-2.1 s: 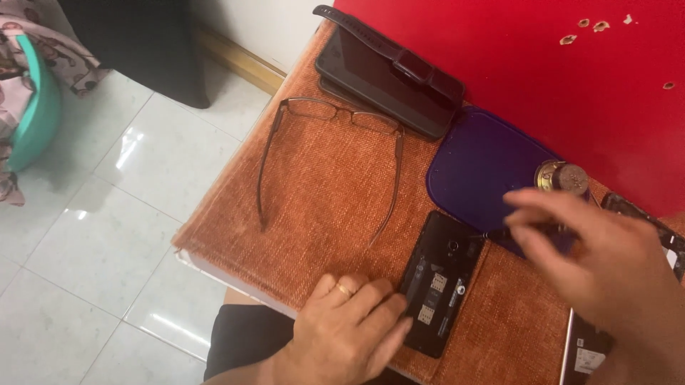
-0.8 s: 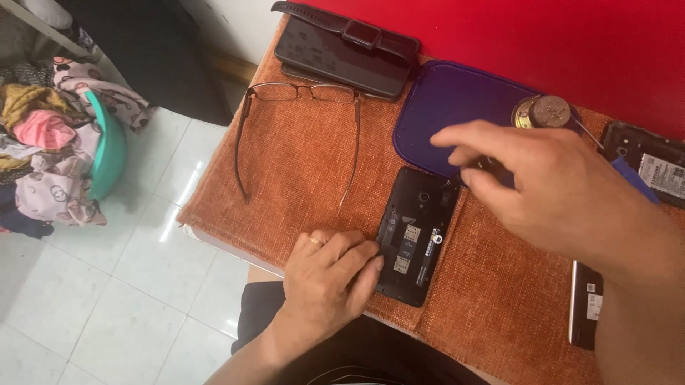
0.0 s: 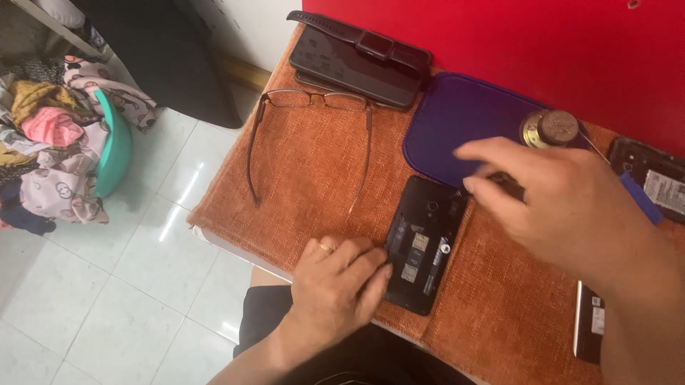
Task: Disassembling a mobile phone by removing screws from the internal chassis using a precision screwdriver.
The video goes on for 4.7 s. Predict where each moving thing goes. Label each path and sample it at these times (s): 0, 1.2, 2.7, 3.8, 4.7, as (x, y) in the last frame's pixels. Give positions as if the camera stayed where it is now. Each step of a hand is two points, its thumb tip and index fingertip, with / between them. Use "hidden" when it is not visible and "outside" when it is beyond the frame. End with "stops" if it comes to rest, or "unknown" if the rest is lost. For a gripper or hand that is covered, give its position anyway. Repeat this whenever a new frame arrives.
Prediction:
left hand: (391, 263)/(383, 255) (398, 119)/(405, 122) (421, 114)/(413, 119) (366, 252)/(361, 245) (368, 249)/(356, 254)
right hand: (476, 184)/(462, 151) (485, 181)/(475, 150) (486, 183)/(456, 155) (485, 180)/(453, 153) (478, 160)/(457, 136)

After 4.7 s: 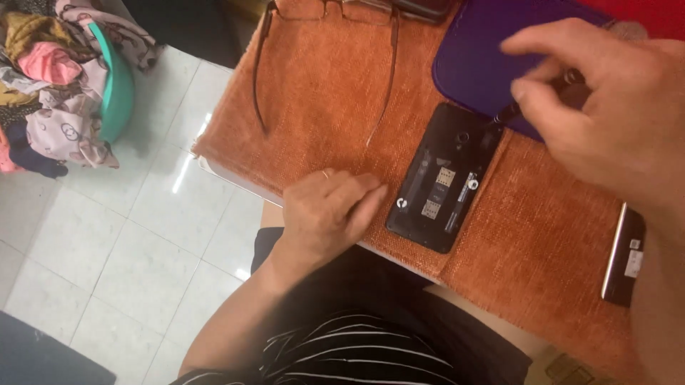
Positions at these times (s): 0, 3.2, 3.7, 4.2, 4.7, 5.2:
black precision screwdriver: (541, 93) hidden (550, 81) (536, 89) (534, 89) (529, 94)

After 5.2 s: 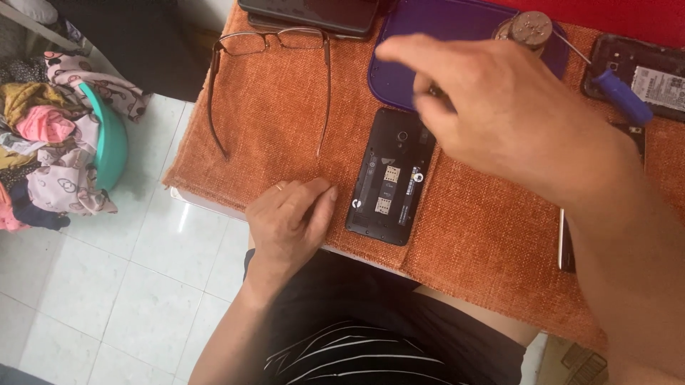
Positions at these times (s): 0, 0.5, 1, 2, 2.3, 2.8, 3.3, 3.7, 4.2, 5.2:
black precision screwdriver: (436, 91) (446, 83) (444, 81) (453, 81) (452, 81) (440, 92) (446, 85) (444, 86) (443, 96) (450, 82)
right hand: (424, 94)/(384, 53) (435, 90)/(395, 58) (421, 82)/(411, 52) (435, 88)/(404, 55) (434, 91)/(401, 56) (428, 100)/(394, 59) (429, 92)/(400, 56) (417, 91)/(397, 61) (444, 98)/(399, 72) (429, 82)/(401, 53)

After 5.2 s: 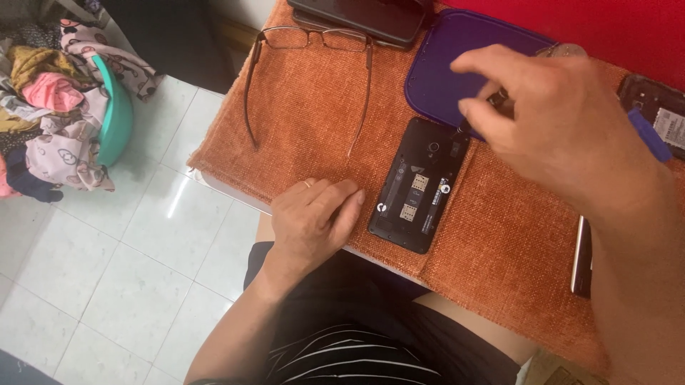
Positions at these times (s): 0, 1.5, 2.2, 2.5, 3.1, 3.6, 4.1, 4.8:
black precision screwdriver: (496, 101) (497, 106) (490, 115) (494, 107) (483, 110) (495, 104) (483, 112) (493, 104)
thin-framed eyeglasses: (315, 33) (314, 38) (345, 31) stops
left hand: (362, 189)/(354, 193) (359, 151)/(349, 138) (361, 161)/(353, 152) (370, 171)/(362, 172) (369, 174)/(361, 175) (375, 181)/(366, 179) stops
right hand: (474, 97)/(452, 67) (470, 108)/(466, 77) (486, 121)/(447, 82) (476, 113)/(447, 79) (466, 111)/(440, 75) (476, 103)/(456, 68) (464, 116)/(439, 72) (470, 106)/(457, 65)

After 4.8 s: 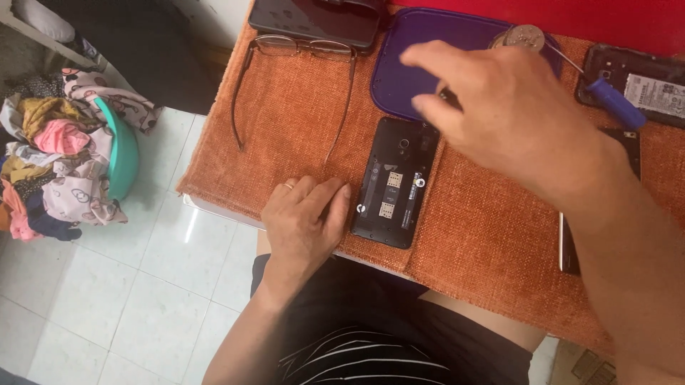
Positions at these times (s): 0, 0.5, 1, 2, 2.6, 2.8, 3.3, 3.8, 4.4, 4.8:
black precision screwdriver: (444, 95) (437, 111) (439, 106) (459, 102) (492, 108) (488, 112) (489, 116) (523, 121) (519, 159) (517, 161)
left hand: (347, 182)/(342, 184) (347, 183)/(342, 185) (347, 183)/(341, 185) (346, 183)/(341, 187) (349, 186)/(343, 190) (355, 185)/(351, 181) (418, 157)/(409, 137) (370, 136)/(362, 159) (331, 100)/(324, 118) (355, 86)/(349, 93)
right hand: (423, 100)/(404, 63) (428, 116)/(384, 82) (432, 110)/(391, 86) (432, 108)/(408, 59) (470, 93)/(476, 40) (468, 96)/(480, 41) (474, 97)/(490, 40) (504, 103)/(517, 48) (499, 159)/(485, 114) (491, 156)/(483, 126)

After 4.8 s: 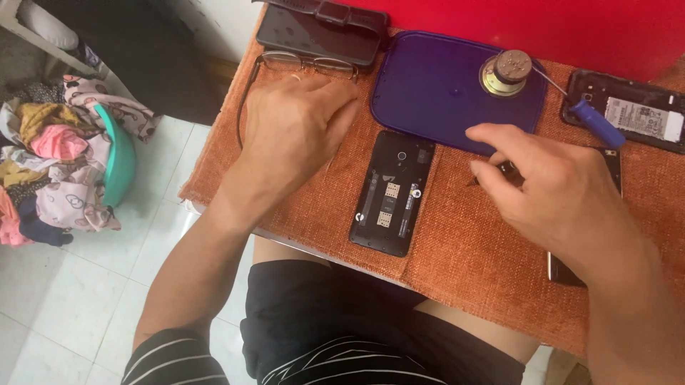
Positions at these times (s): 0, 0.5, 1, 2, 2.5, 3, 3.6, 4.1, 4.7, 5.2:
black precision screwdriver: (505, 169) (504, 173) (517, 168) (515, 165) (515, 165) (515, 167) (518, 166) (520, 166) (525, 160) (523, 158)
left hand: (356, 96)/(350, 103) (395, 33)/(389, 36) outside/(349, 5) unknown
right hand: (482, 165)/(474, 137) (479, 164)/(472, 140) (486, 165)/(486, 140) (497, 148)/(499, 130) (496, 143)/(498, 130) (497, 151)/(501, 132) (500, 156)/(502, 133) (502, 159)/(506, 135) (505, 162)/(509, 129) (502, 161)/(508, 125)

